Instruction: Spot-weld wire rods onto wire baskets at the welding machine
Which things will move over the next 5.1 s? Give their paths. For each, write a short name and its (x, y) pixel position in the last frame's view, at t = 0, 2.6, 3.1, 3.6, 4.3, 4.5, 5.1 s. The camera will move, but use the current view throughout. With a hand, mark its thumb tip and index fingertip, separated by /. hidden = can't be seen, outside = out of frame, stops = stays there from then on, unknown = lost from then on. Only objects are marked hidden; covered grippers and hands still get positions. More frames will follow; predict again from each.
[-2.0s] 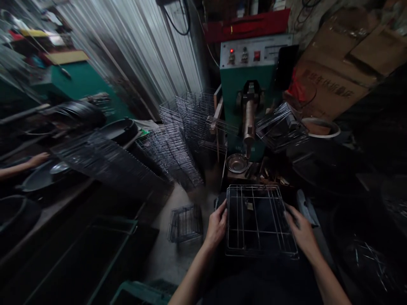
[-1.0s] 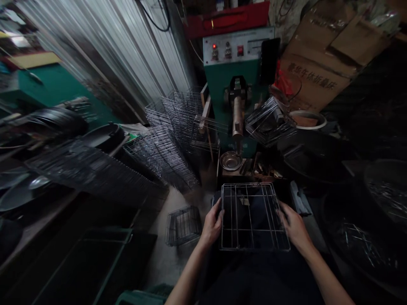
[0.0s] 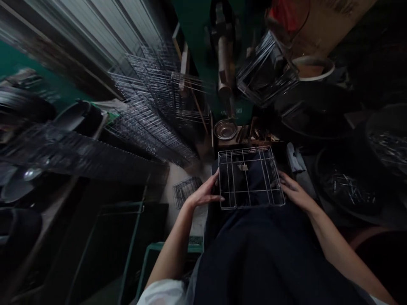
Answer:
rectangular wire basket: (249, 177) (256, 165) (250, 167) (247, 166) (231, 151) (226, 147) (215, 138)
bunch of short wire rods: hidden hidden (398, 163) outside (266, 149) (252, 145) (238, 140)
left hand: (222, 200)/(219, 170) (245, 165)/(258, 141) (246, 169)/(254, 143) (250, 174)/(253, 147) (234, 160)/(231, 136) (229, 156)/(227, 135) (219, 148)/(219, 129)

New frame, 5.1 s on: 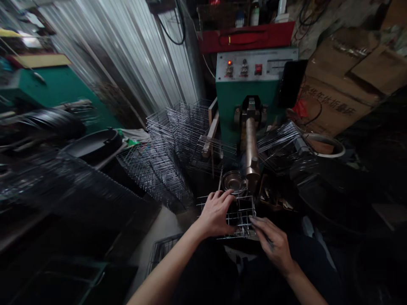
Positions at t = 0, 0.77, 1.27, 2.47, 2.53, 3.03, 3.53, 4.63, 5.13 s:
rectangular wire basket: (231, 216) (233, 215) (233, 204) (235, 194) (236, 194) (232, 195) (263, 218) (275, 216) (274, 208)
bunch of short wire rods: (262, 231) (262, 225) (260, 211) (262, 201) (265, 203) (275, 225) (258, 235) (265, 228) (265, 223)
left hand: (234, 229)/(236, 202) (234, 222)/(235, 197) (233, 208)/(236, 183) (237, 196)/(238, 175) (234, 199)/(234, 173) (214, 206)/(207, 180) (244, 234)/(237, 195) (257, 232)/(251, 207) (256, 222)/(249, 200)
right hand: (257, 229)/(250, 221) (255, 220)/(249, 213) (253, 206)/(248, 200) (256, 197)/(254, 199) (260, 203)/(259, 204) (272, 232)/(273, 231) (253, 234)/(250, 236) (264, 230)/(250, 225) (261, 220)/(250, 216)

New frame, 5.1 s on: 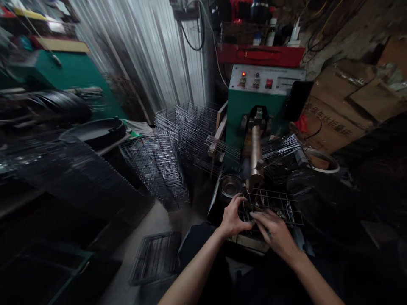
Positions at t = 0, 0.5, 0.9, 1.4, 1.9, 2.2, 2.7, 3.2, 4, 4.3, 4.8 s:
rectangular wire basket: (271, 212) (268, 206) (263, 204) (259, 198) (255, 202) (257, 202) (229, 214) (261, 228) (270, 218) (269, 215) (268, 214)
bunch of short wire rods: (261, 224) (260, 216) (261, 211) (260, 199) (281, 212) (287, 220) (273, 258) (257, 241) (257, 223) (257, 220) (257, 217)
left hand: (252, 223)/(248, 202) (251, 213)/(246, 194) (249, 209)/(244, 191) (247, 200)/(242, 183) (228, 223)/(222, 189) (236, 221)/(232, 196) (213, 233)/(203, 203) (237, 243)/(235, 202) (250, 228)/(245, 194) (250, 224)/(244, 191) (250, 221)/(243, 189)
right hand: (259, 221)/(248, 216) (257, 210)/(251, 210) (255, 203)/(254, 203) (256, 195)/(256, 198) (274, 211)/(272, 211) (280, 226)/(284, 227) (273, 255)/(265, 255) (253, 241)/(247, 244) (258, 227)/(248, 221) (258, 222)/(247, 218) (256, 218)/(247, 215)

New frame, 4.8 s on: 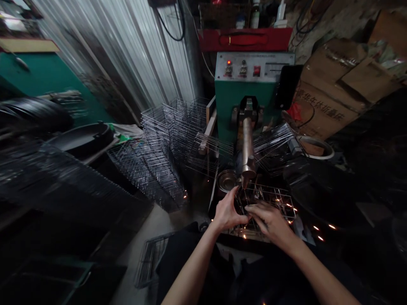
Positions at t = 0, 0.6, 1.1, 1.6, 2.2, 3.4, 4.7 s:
rectangular wire basket: (265, 207) (260, 195) (257, 188) (253, 193) (236, 198) (266, 212) (259, 196)
bunch of short wire rods: (253, 212) (252, 199) (253, 190) (267, 196) (255, 220) (253, 219) hidden
left hand: (247, 216)/(239, 185) (244, 202)/(236, 175) (245, 195)/(235, 170) (235, 215)/(222, 187) (225, 217)/(216, 194) (246, 226)/(240, 192) unknown
right hand: (253, 213)/(243, 210) (248, 194)/(248, 195) (250, 188)/(249, 190) (265, 197)/(261, 194) (263, 235)/(255, 221) (257, 225)/(245, 216) (251, 197)/(248, 193)

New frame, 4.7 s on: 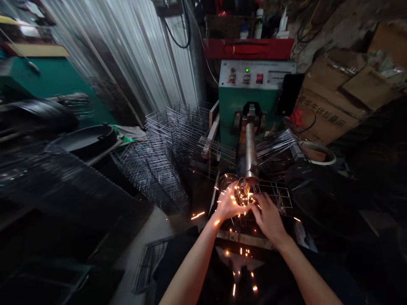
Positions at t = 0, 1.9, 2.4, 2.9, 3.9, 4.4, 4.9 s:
rectangular wire basket: (262, 202) (257, 200) (242, 199) (243, 198) (254, 198) (259, 204) (251, 221)
bunch of short wire rods: hidden hidden hidden hidden hidden (386, 303) (300, 237)

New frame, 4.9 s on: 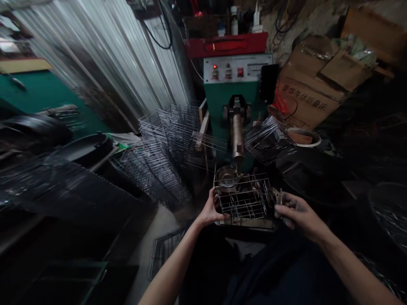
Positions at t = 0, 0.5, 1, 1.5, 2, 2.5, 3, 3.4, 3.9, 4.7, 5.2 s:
rectangular wire basket: (244, 198) (241, 198) (240, 192) (239, 190) (236, 180) (235, 177) (242, 205) (240, 208) (242, 197) (239, 189) (238, 183)
bunch of short wire rods: (279, 199) (250, 196) (251, 193) (247, 189) (248, 181) (253, 179) (276, 195) (252, 213) (249, 200) (248, 188) (251, 186)
left hand: (229, 217)/(218, 187) (227, 217)/(216, 186) (227, 213)/(216, 185) (227, 207)/(216, 181) (226, 193)/(216, 172) (224, 194)/(215, 169) (218, 218)/(217, 187) (236, 217)/(235, 181) (237, 209)/(232, 179) (237, 198)/(230, 174) (237, 186)/(227, 166)
right hand: (276, 205)/(277, 206) (246, 204)/(244, 203) (250, 201)/(241, 198) (247, 193)/(241, 192) (243, 178)/(247, 179) (249, 176)/(246, 178) (270, 199)/(272, 200) (245, 211)/(244, 215) (251, 205)/(241, 201) (247, 195)/(240, 193) (243, 182)/(246, 182)

